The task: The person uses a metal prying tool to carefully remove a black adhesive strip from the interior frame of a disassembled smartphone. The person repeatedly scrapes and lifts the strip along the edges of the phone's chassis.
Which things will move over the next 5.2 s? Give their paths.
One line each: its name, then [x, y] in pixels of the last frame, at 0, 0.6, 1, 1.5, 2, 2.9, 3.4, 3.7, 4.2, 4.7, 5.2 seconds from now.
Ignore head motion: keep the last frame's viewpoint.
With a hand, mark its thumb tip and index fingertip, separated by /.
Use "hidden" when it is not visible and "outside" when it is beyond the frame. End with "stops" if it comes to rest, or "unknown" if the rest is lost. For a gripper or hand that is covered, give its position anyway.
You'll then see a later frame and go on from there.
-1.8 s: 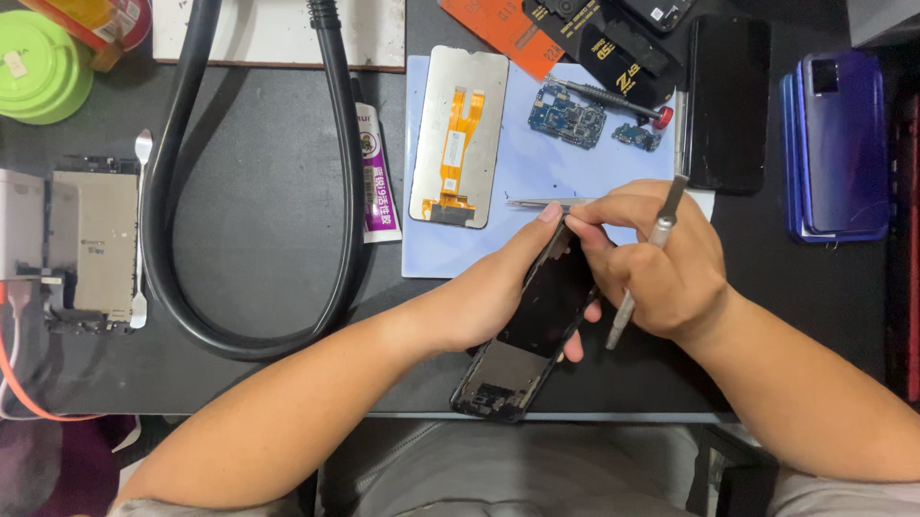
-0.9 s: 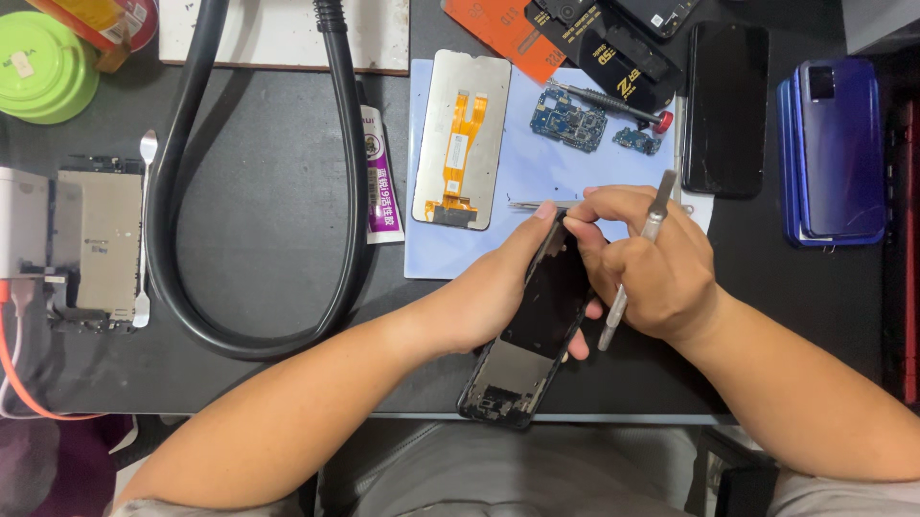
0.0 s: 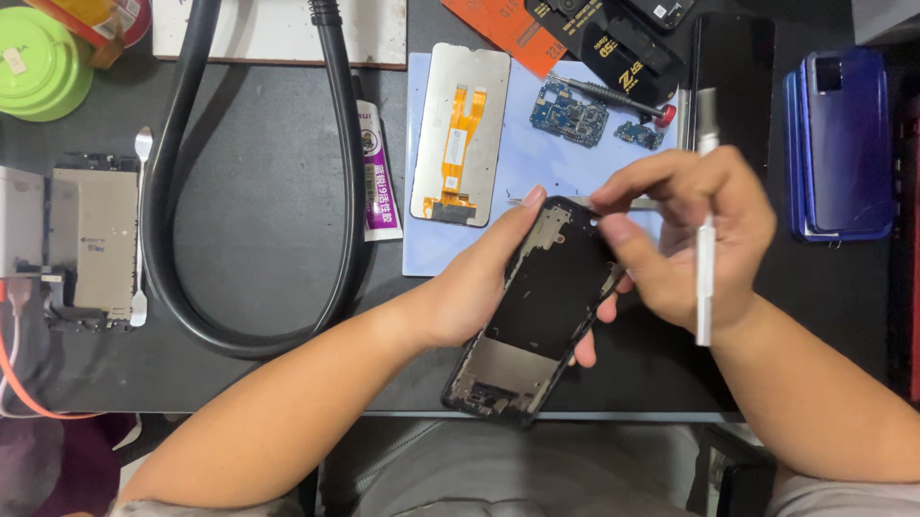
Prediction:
black smartphone chassis: [536, 312] [534, 311] [531, 304] [532, 293] [535, 303] [532, 291] [531, 304] [531, 304] [529, 303] [529, 305] [529, 311]
silver metal prying blade tool: [706, 223] [685, 228] [686, 227] [721, 191] [723, 176] [753, 242] [691, 281] [677, 282] [672, 280] [673, 281] [661, 284]
left hand: [535, 185]/[619, 263] [539, 194]/[612, 257] [536, 191]/[609, 263] [496, 160]/[614, 233] [499, 173]/[617, 251] [488, 158]/[602, 248] [509, 181]/[607, 257] [514, 188]/[606, 262] [516, 186]/[603, 267] [511, 182]/[602, 264] [527, 193]/[607, 281]
right hand: [612, 216]/[684, 213] [587, 208]/[664, 226] [590, 208]/[665, 227] [655, 158]/[697, 181] [685, 175]/[715, 199] [690, 184]/[705, 175] [608, 244]/[637, 234] [601, 253]/[629, 239] [595, 246]/[620, 241] [597, 242]/[620, 237] [591, 252]/[612, 243]

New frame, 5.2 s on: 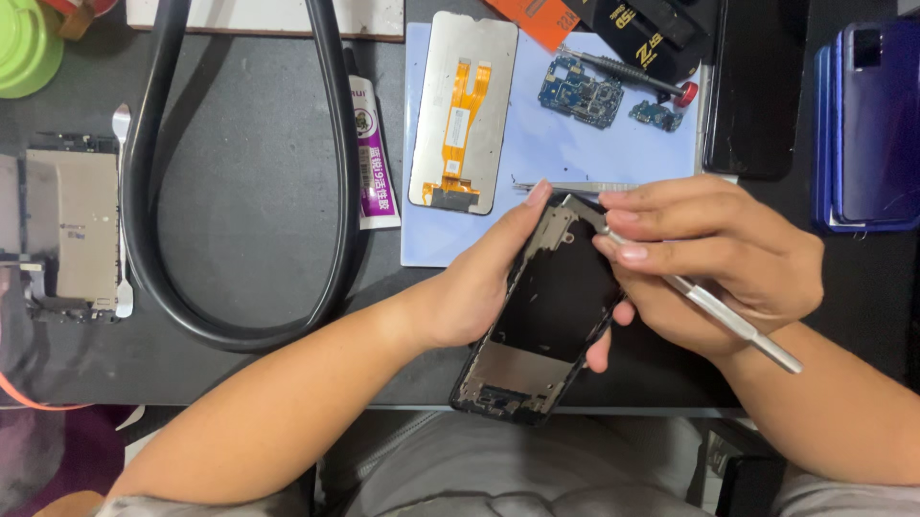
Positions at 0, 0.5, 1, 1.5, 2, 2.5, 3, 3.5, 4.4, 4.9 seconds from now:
black smartphone chassis: [538, 309] [536, 282] [535, 289] [528, 285] [518, 285] [515, 305] [533, 295] [516, 256] [507, 305] [556, 246]
silver metal prying blade tool: [683, 284] [781, 380] [842, 390] outside [747, 242] [738, 244] [840, 219] [672, 444] [763, 190] [764, 220]
left hand: [538, 183]/[623, 278] [497, 145]/[619, 238] [503, 150]/[620, 236] [486, 144]/[612, 230] [487, 142]/[613, 212] [521, 162]/[616, 285] [512, 167]/[619, 261] [451, 116]/[593, 184] [492, 134]/[602, 176] [572, 325]/[544, 154]
right hand: [607, 248]/[630, 240] [695, 345]/[764, 308] [769, 501]/outside [892, 476]/outside [652, 203]/[676, 190] [612, 215]/[629, 198] [837, 141]/[732, 146] [728, 440]/[647, 495] [632, 178]/[718, 141] [671, 222]/[737, 214]

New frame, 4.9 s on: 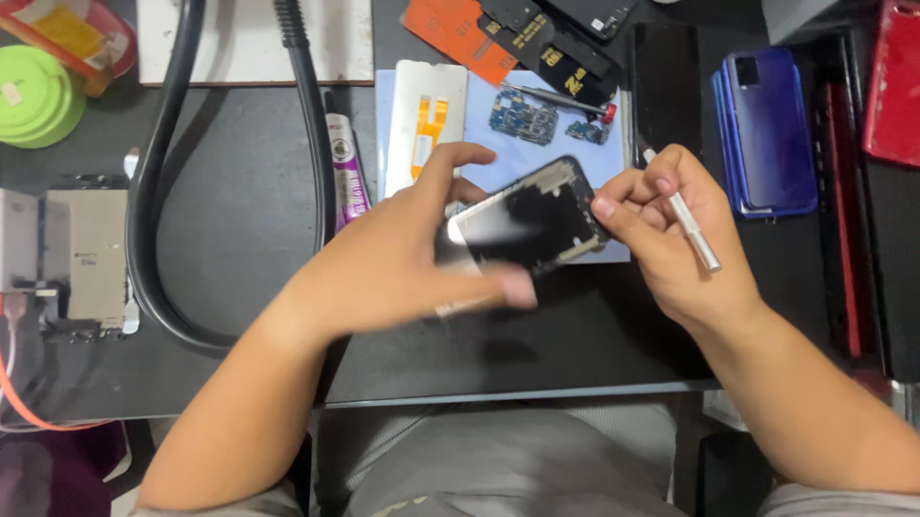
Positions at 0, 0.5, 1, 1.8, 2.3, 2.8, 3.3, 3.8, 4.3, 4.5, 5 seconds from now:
black smartphone chassis: [510, 233] [479, 237] [461, 242] [465, 246] stops
silver metal prying blade tool: [676, 201] [709, 209] [606, 225] [591, 213] [596, 213] [597, 211] [601, 211] [597, 211] [596, 211] [589, 210] [582, 210]
left hand: [521, 283]/[493, 156] [471, 283]/[496, 186] [452, 271]/[483, 218] [474, 287]/[501, 242] stops
right hand: [606, 210]/[655, 198] [716, 190]/[703, 174] [595, 237]/[593, 215] [593, 220]/[568, 209] [587, 221]/[570, 210] [586, 220]/[570, 207] [588, 218]/[572, 206] [590, 220]/[572, 207] [585, 217]/[575, 209] [583, 216]/[566, 207] [570, 217]/[555, 210]

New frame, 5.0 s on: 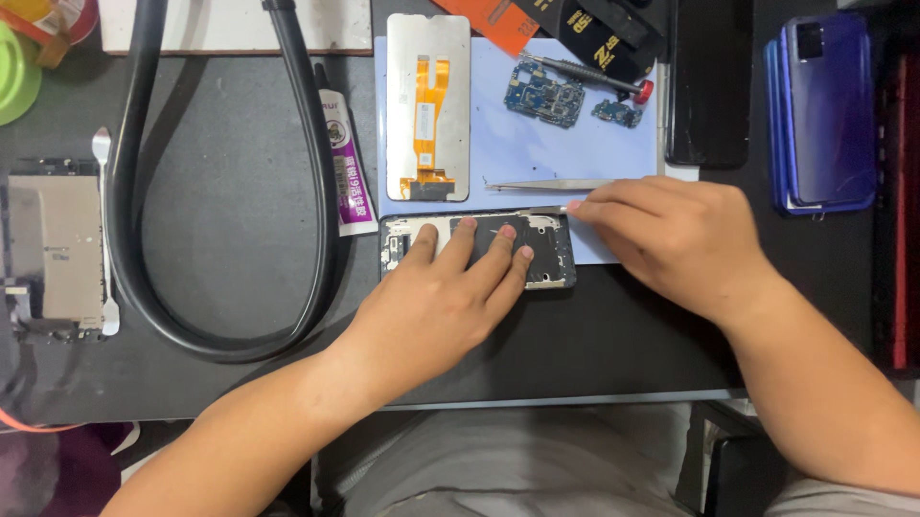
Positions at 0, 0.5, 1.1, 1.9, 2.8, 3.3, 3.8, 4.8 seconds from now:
silver metal prying blade tool: [611, 211] [610, 213] [608, 212] [606, 211] [602, 211] [602, 208] [596, 213] [555, 208]
silver tweezers: [578, 184] [578, 184] [578, 184] [578, 184] [578, 184] [578, 184] [578, 184] [551, 157]
right hand: [596, 218]/[580, 211] [600, 224]/[586, 215] [597, 223]/[585, 212] [593, 219]/[581, 210] [588, 223]/[583, 211] [584, 220]/[570, 205] [579, 227]/[573, 214] [527, 216]/[529, 204]

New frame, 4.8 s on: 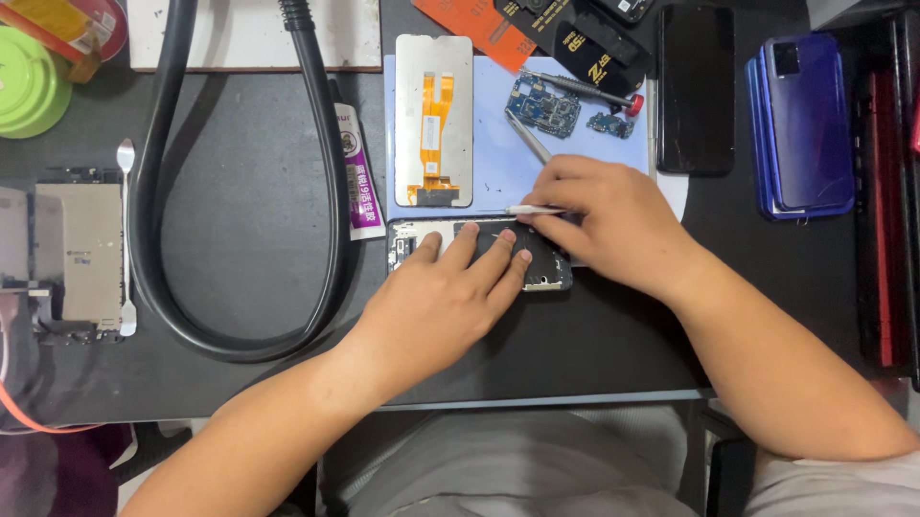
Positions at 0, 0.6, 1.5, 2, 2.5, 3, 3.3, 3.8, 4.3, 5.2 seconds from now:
silver metal prying blade tool: [553, 211] [551, 215] [599, 204] [645, 143] [560, 198] [549, 190] [556, 192] [552, 193] [557, 195] [563, 198]
silver tweezers: [551, 161] [572, 152] stops
right hand: [527, 219]/[529, 208] [540, 222]/[549, 210] [591, 215]/[595, 199] [601, 149]/[630, 171] [530, 218]/[534, 192] [518, 211]/[541, 194] [521, 212]/[544, 195] [515, 217]/[536, 198] [528, 219]/[551, 202] [531, 222]/[557, 200]

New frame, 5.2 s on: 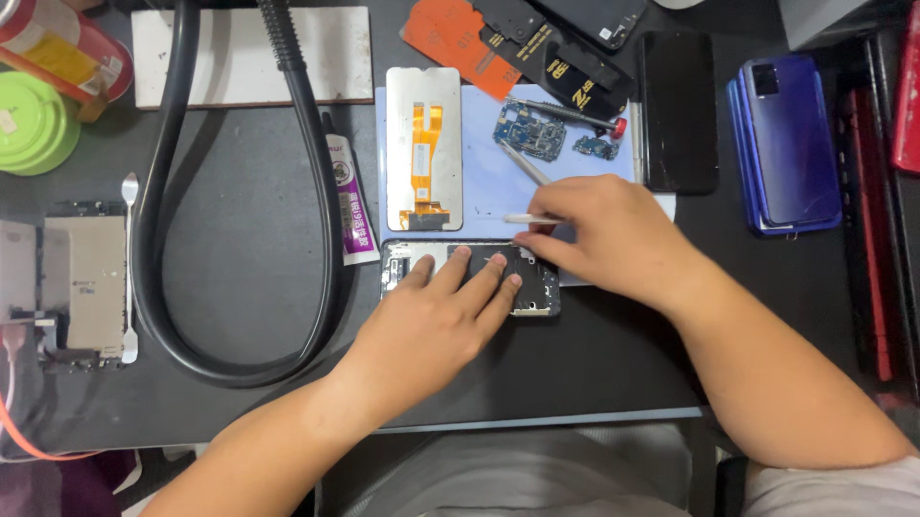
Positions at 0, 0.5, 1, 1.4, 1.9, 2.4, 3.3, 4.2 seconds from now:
silver metal prying blade tool: [549, 220] [549, 220] [572, 248] [587, 238] [582, 237] [588, 237] [581, 240] [572, 242]
right hand: [520, 243]/[544, 222] [521, 242]/[545, 224] [565, 260]/[543, 242] [578, 245]/[547, 229] [573, 244]/[546, 230] [583, 244]/[552, 228] [571, 244]/[544, 235] [552, 254]/[541, 226]

